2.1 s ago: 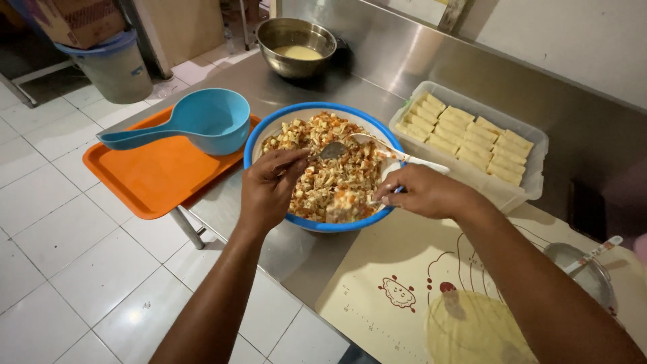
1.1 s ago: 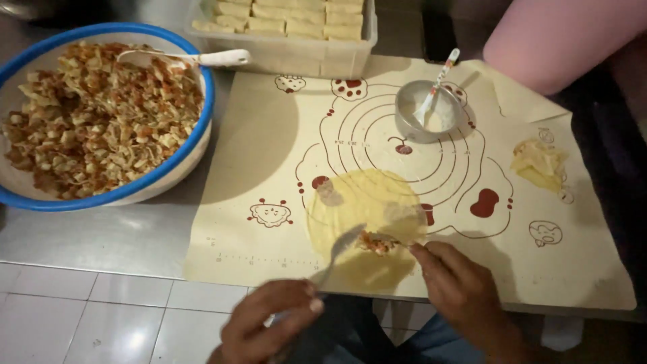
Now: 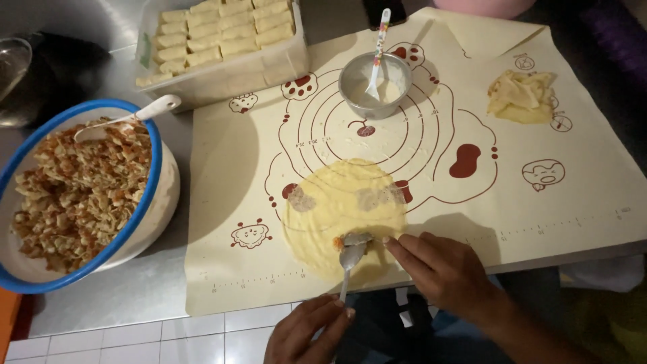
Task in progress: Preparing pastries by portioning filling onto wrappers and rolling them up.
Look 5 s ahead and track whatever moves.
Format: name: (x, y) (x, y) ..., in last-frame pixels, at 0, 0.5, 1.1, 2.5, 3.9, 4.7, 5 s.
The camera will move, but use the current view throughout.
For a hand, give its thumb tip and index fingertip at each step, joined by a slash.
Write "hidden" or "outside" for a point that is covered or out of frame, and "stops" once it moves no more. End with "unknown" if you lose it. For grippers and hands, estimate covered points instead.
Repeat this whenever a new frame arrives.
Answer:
metal spoon with broad handle: (347, 275) (335, 279) (305, 285) outside outside outside (109, 216)
metal spoon with slim handle: (378, 239) (390, 226) (392, 227) (95, 199) (130, 220) (310, 175) (397, 215)
left hand: (351, 326)/(351, 308) (337, 337)/(336, 321) (278, 354)/(305, 316) outside outside outside (183, 309)/(192, 296)
right hand: (406, 249)/(389, 238) (419, 242)/(404, 225) (420, 241)/(408, 228) (109, 194)/(112, 190) (133, 212)/(145, 215) (322, 165)/(318, 174) (413, 215)/(393, 213)

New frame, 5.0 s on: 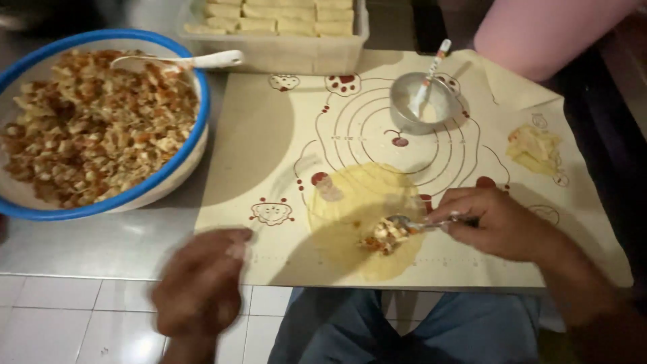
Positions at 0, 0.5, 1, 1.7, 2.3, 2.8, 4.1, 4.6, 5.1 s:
metal spoon with broad handle: (173, 152) (383, 264) (383, 266) (363, 262) (350, 260) (357, 257) (356, 269) (362, 266) (169, 224)
metal spoon with slim handle: (425, 224) (409, 238) (416, 230) (410, 246) (416, 251) (410, 263) (439, 255) (446, 253) (363, 183)
left hand: (235, 268)/(241, 258) (373, 319)/(381, 302) (369, 307)/(378, 298) (350, 305)/(353, 294) (332, 297)/(339, 284) (336, 292)/(349, 281) (334, 325)/(341, 306) (345, 312)/(356, 301) (164, 286)/(171, 263)
right hand: (440, 228)/(421, 222) (436, 245)/(420, 235) (457, 246)/(443, 230) (444, 267)/(431, 252) (451, 270)/(439, 256) (442, 278)/(431, 265) (465, 270)/(458, 255) (465, 269)/(460, 255) (397, 201)/(383, 188)

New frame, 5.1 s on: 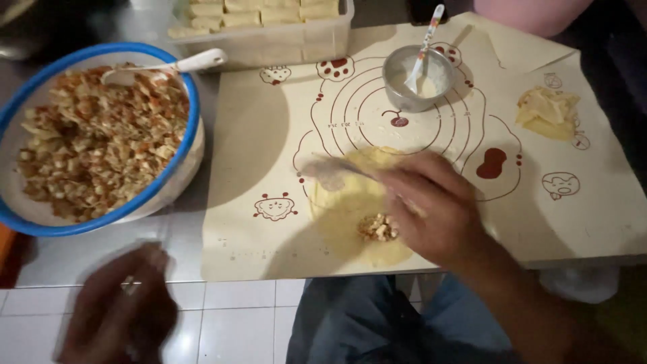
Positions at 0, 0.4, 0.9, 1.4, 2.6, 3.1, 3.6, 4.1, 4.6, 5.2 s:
metal spoon with broad handle: (165, 231) (100, 191) (96, 183) stops
metal spoon with slim handle: (356, 171) (157, 171) hidden hidden (165, 157) stops
round yellow pastry wrapper: (359, 210) (359, 210) (359, 210) (384, 217) (373, 187) (357, 190) (355, 196) (355, 196) (347, 193) (351, 192)
left hand: (166, 289)/(171, 267) (61, 226)/(99, 192) (428, 186)/(455, 189) (427, 196)/(432, 199) (349, 190)/(354, 185) (354, 203)/(369, 173) (380, 187)/(381, 146) (318, 173)/(325, 154) (312, 219)/(318, 213) (312, 206)/(320, 202)
right hand: (389, 186)/(372, 174) (183, 192)/(163, 171) (464, 232)/(472, 208) (428, 233)/(448, 208) (384, 263)/(392, 255) (390, 225)/(385, 212) (422, 263)/(422, 246) (359, 268)/(357, 259) (348, 248)/(340, 251) (327, 225)/(321, 224)

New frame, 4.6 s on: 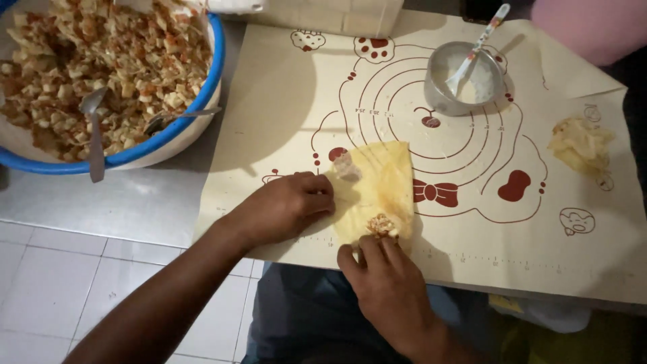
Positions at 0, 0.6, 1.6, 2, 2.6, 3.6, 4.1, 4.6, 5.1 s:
round yellow pastry wrapper: (371, 196) (376, 196) (399, 198) (384, 212) (388, 207) stops
left hand: (325, 214)/(332, 208) (331, 202)/(339, 199) (391, 196)/(391, 197) (408, 199)/(413, 208) (396, 84)/(404, 77) (354, 124)/(351, 127) (351, 115)/(361, 104) (355, 140)/(368, 125) (362, 150)/(377, 143)
right hand: (361, 254)/(351, 255) (345, 227)/(339, 225) (382, 241)/(381, 223) (402, 242)/(405, 224) (448, 203)/(447, 188) (399, 174)/(404, 161) (400, 169)/(405, 166) (396, 170)/(400, 167) (411, 163)/(401, 157)

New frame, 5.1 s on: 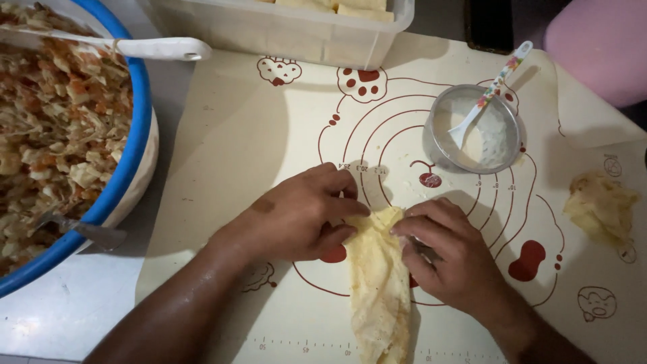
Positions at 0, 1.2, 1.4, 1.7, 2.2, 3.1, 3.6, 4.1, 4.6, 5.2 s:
left hand: (346, 225)/(366, 217) (373, 234)/(377, 237) (376, 232)/(378, 233) (342, 221)/(354, 220) (343, 218)/(342, 226) (394, 299)/(409, 223) (376, 204)/(395, 132) (360, 182)/(367, 106) (358, 180)/(364, 102) (356, 179)/(358, 99)
right hand: (408, 240)/(395, 233) (390, 250)/(392, 237) (385, 252)/(392, 242) (394, 240)/(401, 244) (499, 210)/(487, 193) (530, 177)/(513, 142) (494, 277)/(434, 228) (470, 233)/(405, 211) (461, 226)/(397, 203) (540, 155)/(489, 141)

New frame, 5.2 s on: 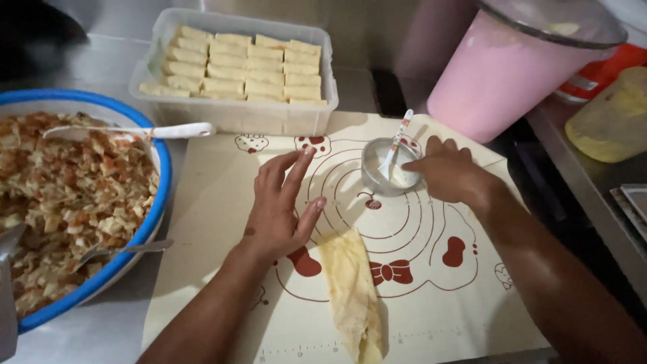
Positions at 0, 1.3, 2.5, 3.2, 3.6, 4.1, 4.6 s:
round yellow pastry wrapper: (352, 293) (352, 293) (352, 293) (352, 293) (349, 287) (352, 278) (348, 275)
left hand: (318, 199)/(312, 147) (315, 195)/(308, 146) (298, 192)/(290, 153) outside/(337, 347) outside (362, 341)/(364, 332) (350, 310)/(350, 309)
right hand: (437, 176)/(406, 173) (382, 223)/(339, 225) (349, 217)/(328, 220) (398, 351)/(388, 337) (379, 357)/(375, 350) (385, 330)/(382, 322) (380, 343)/(370, 341)

